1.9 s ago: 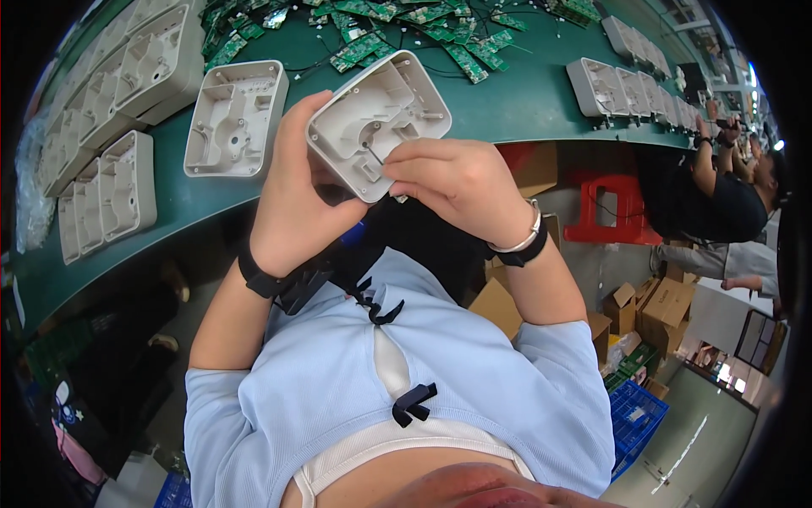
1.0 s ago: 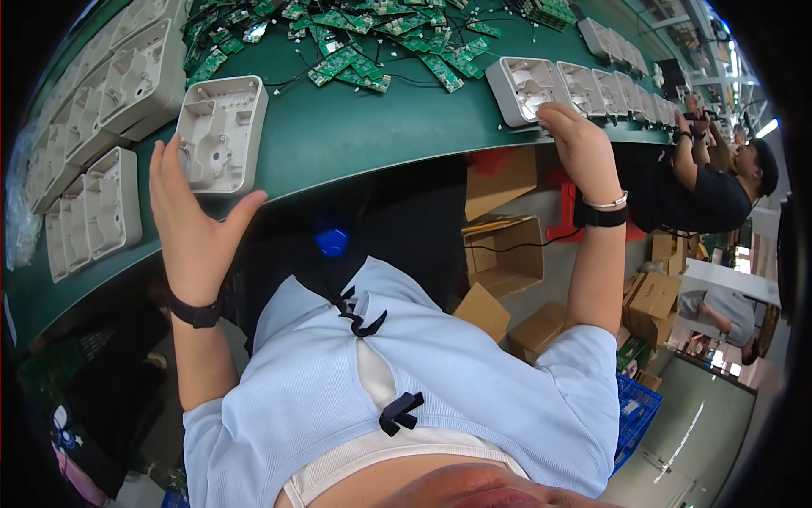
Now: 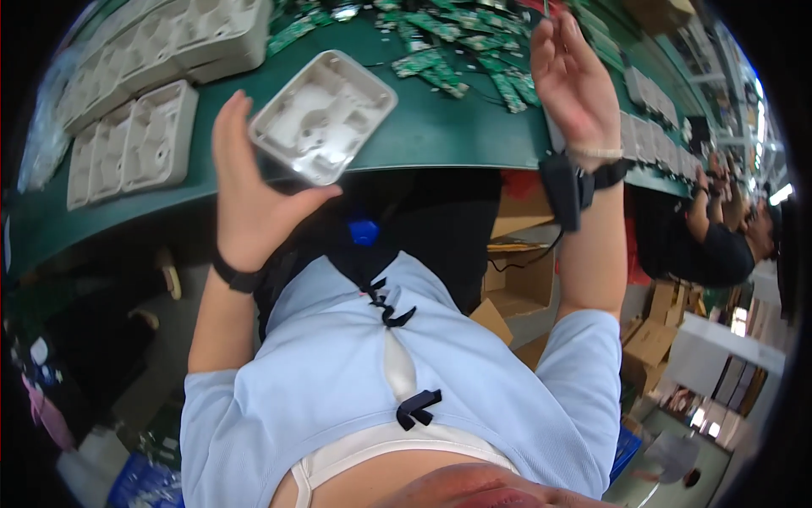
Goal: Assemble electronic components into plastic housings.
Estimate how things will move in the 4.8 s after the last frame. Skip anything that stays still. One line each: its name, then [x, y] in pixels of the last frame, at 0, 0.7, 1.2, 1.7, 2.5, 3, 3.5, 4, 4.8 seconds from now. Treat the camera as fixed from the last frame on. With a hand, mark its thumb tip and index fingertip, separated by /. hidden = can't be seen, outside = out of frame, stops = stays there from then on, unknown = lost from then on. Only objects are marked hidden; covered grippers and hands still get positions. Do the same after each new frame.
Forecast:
white plastic housing: [324, 118] [334, 122] [334, 126] [331, 126] [334, 123] [339, 122] [429, 137] [516, 136] [527, 110]
green circuit board with wire: [548, 10] [414, 95] [409, 96] [397, 91] [373, 165] [371, 179] [427, 214] [507, 186] [524, 149]
left hand: [322, 179]/[257, 96] [340, 186]/[287, 97] [340, 186]/[290, 101] [338, 192]/[289, 107] [334, 187]/[282, 98] [343, 189]/[290, 97] [402, 207]/[384, 99] [466, 178]/[470, 97] [481, 146]/[488, 69]
right hand: [575, 26]/[559, 15] [353, 144]/[354, 136] [351, 141]/[356, 135] [378, 133]/[382, 120] [393, 163]/[384, 151] [383, 191]/[383, 175] [427, 206]/[434, 188] [503, 180]/[512, 169] [556, 69]/[552, 57]

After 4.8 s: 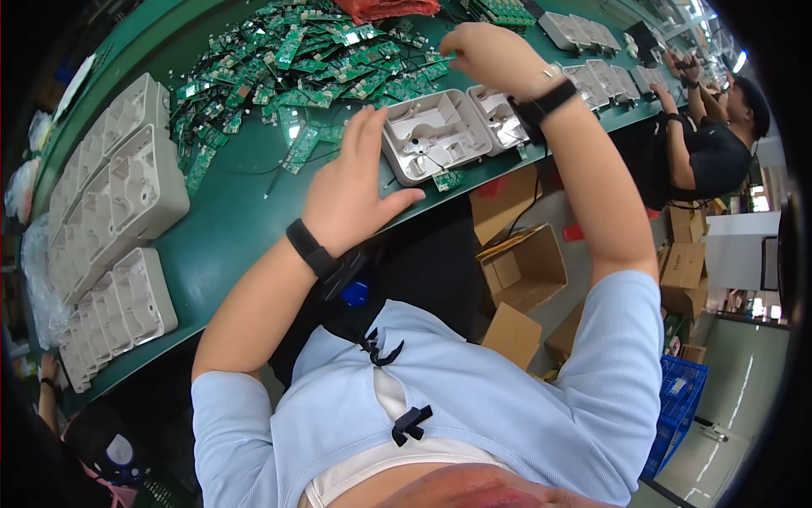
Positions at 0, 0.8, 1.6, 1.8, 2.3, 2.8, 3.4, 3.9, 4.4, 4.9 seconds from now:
white plastic housing: [145, 295] [145, 295] [145, 295] [145, 295] [145, 295] [145, 295] [149, 290] [235, 264] [269, 249] [270, 257]
white plastic housing: [113, 316] [113, 316] [113, 316] [113, 316] [113, 316] [113, 316] [114, 319] [168, 286] stops
green circuit board with wire: [439, 57] [481, 22] hidden hidden hidden hidden hidden hidden hidden hidden
green circuit board with wire: hidden hidden [281, 114] [250, 130] [227, 77] [269, 119] [352, 100] [375, 166] [356, 209] [348, 225]
left hand: [408, 191]/[378, 113] [370, 142]/[355, 118] [259, 115]/[254, 113] [227, 103]/[227, 96] [208, 112]/[204, 107] [242, 176]/[224, 153] [190, 306]/[139, 307] [282, 296]/[227, 294] [297, 298]/[248, 264] [295, 293]/[213, 264]
right hand: [457, 63]/[449, 53] [493, 37]/[494, 19] [526, 174]/[524, 173] [533, 158]/[533, 156] [456, 197]/[456, 178] [247, 159]/[243, 136] [287, 116]/[275, 102] [311, 200]/[307, 186] [300, 260]/[288, 249] [299, 258]/[291, 255]

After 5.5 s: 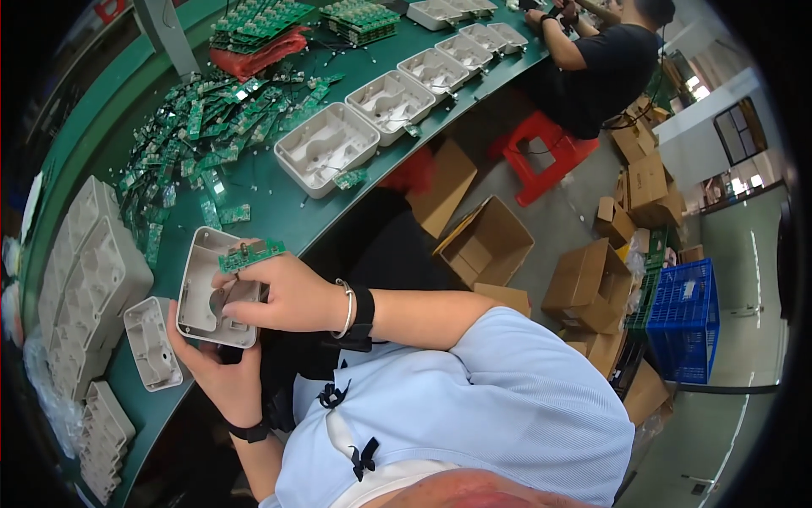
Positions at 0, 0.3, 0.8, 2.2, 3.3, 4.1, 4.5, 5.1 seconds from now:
white plastic housing: [218, 287] [216, 286] [216, 290] [225, 289] [278, 242] [258, 212] stops
green circuit board with wire: [251, 255] [236, 250] [255, 293] [279, 316] [321, 288] [287, 246] [279, 252] [299, 231]
green circuit board with wire: hidden hidden hidden hidden hidden [165, 186] [158, 180] [195, 267]
left hand: [250, 329]/[170, 304] [248, 331]/[171, 302] [238, 334]/[168, 305] [258, 329]/[173, 298] [194, 248]/[186, 213] [154, 184]/[150, 185] [129, 165]/[120, 161] [195, 320]/[185, 302]
right hand: [231, 310]/[222, 293] [228, 282]/[217, 275] [253, 311]/[245, 292] [279, 329]/[271, 317] [305, 291]/[302, 275] [274, 243]/[267, 234] [262, 272]/[246, 255] [192, 273]/[181, 300]

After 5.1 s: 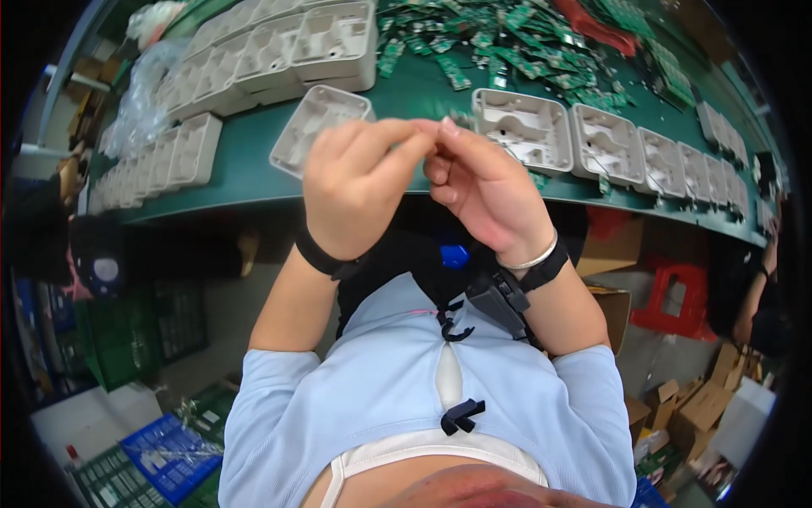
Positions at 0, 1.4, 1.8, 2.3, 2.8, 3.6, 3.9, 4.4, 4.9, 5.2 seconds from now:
white plastic housing: [317, 127] [362, 150] [361, 152] [366, 154] [363, 153] [362, 156] [362, 158] [360, 151] [359, 148] [359, 144]
green circuit board with wire: [457, 118] [404, 121] [405, 130] [407, 133] [398, 122] [391, 159] [399, 188] [382, 205] [376, 200] [383, 196]
left hand: [405, 154]/[420, 133] [374, 211]/[316, 139] [386, 215]/[324, 143] [378, 216]/[323, 142] [380, 215]/[326, 138] [382, 219]/[328, 137] [378, 220]/[330, 136] [364, 217]/[325, 135] [358, 214]/[320, 133] [356, 212]/[317, 127]
right hand: [449, 120]/[408, 128] [381, 167]/[381, 160] [388, 172]/[388, 164] [389, 176]/[390, 168] [413, 139]/[414, 125] [410, 174]/[398, 154] [421, 198]/[401, 179] [393, 221]/[389, 203] [373, 217]/[370, 185] [373, 219]/[372, 182]

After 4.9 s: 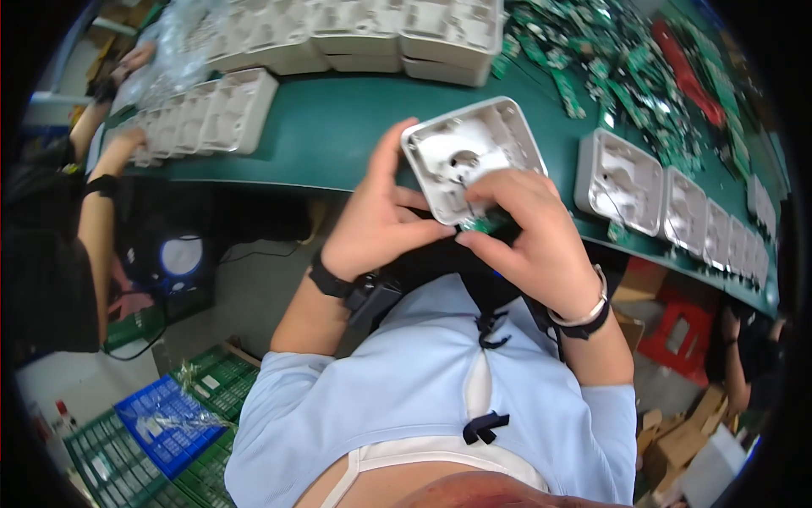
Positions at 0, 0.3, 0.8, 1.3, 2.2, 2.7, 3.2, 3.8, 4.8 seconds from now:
white plastic housing: [475, 160] [479, 159] [471, 157] [530, 168] [614, 178] [645, 190] [671, 202] [675, 207] [675, 207]
white plastic housing: [240, 110] [240, 110] [240, 110] [245, 111] [297, 139] [496, 176] [517, 160] [488, 170] [487, 152]
green circuit board with wire: [481, 224] [489, 221] [461, 232] [500, 230] [592, 228] [631, 235] [660, 243] hidden [660, 242]
green circuit board with wire: hidden hidden hidden hidden [577, 101] [577, 101] [577, 101] hidden [596, 141]
left hand: [450, 229]/[415, 122] [448, 227]/[414, 114] [440, 222]/[405, 111] [270, 131]/[230, 104] [316, 186]/[293, 167] [472, 238]/[472, 205] [491, 220]/[503, 176] [466, 228]/[422, 130] [468, 212]/[424, 111]
right hand: [472, 240]/[478, 205] [471, 243]/[480, 203] [458, 226]/[465, 216] [495, 222]/[512, 220] [593, 217]/[601, 212] [632, 224]/[640, 219] [667, 234]/[670, 227] [511, 71]/[509, 59] [602, 177]/[592, 164]

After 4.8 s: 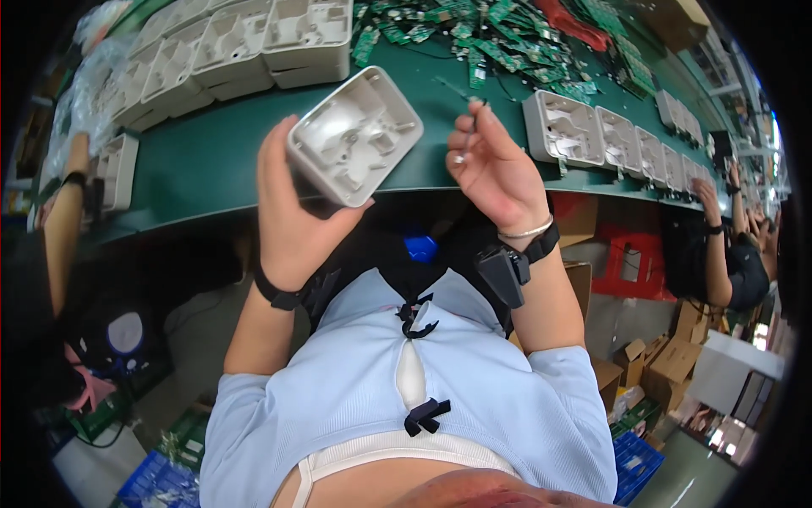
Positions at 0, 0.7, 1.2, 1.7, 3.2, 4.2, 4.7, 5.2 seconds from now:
white plastic housing: [355, 136] [357, 139] [359, 138] [354, 133] [364, 135] [492, 119] stops
green circuit board with wire: [454, 89] [395, 100] [398, 108] [383, 143] [380, 199] [484, 167] stops
left hand: [355, 198]/[285, 116] [375, 201]/[305, 116] [365, 201]/[303, 118] [355, 202]/[292, 115] [366, 196]/[300, 111] [313, 124]/[299, 78] [260, 144]/[237, 113] [280, 147]/[268, 124]
right hand: [475, 122]/[462, 114] [373, 156]/[372, 145] [399, 147]/[403, 125] [401, 152]/[397, 135] [384, 195]/[384, 181] [468, 248]/[472, 239] [499, 294]/[514, 280] [486, 280]/[494, 284]

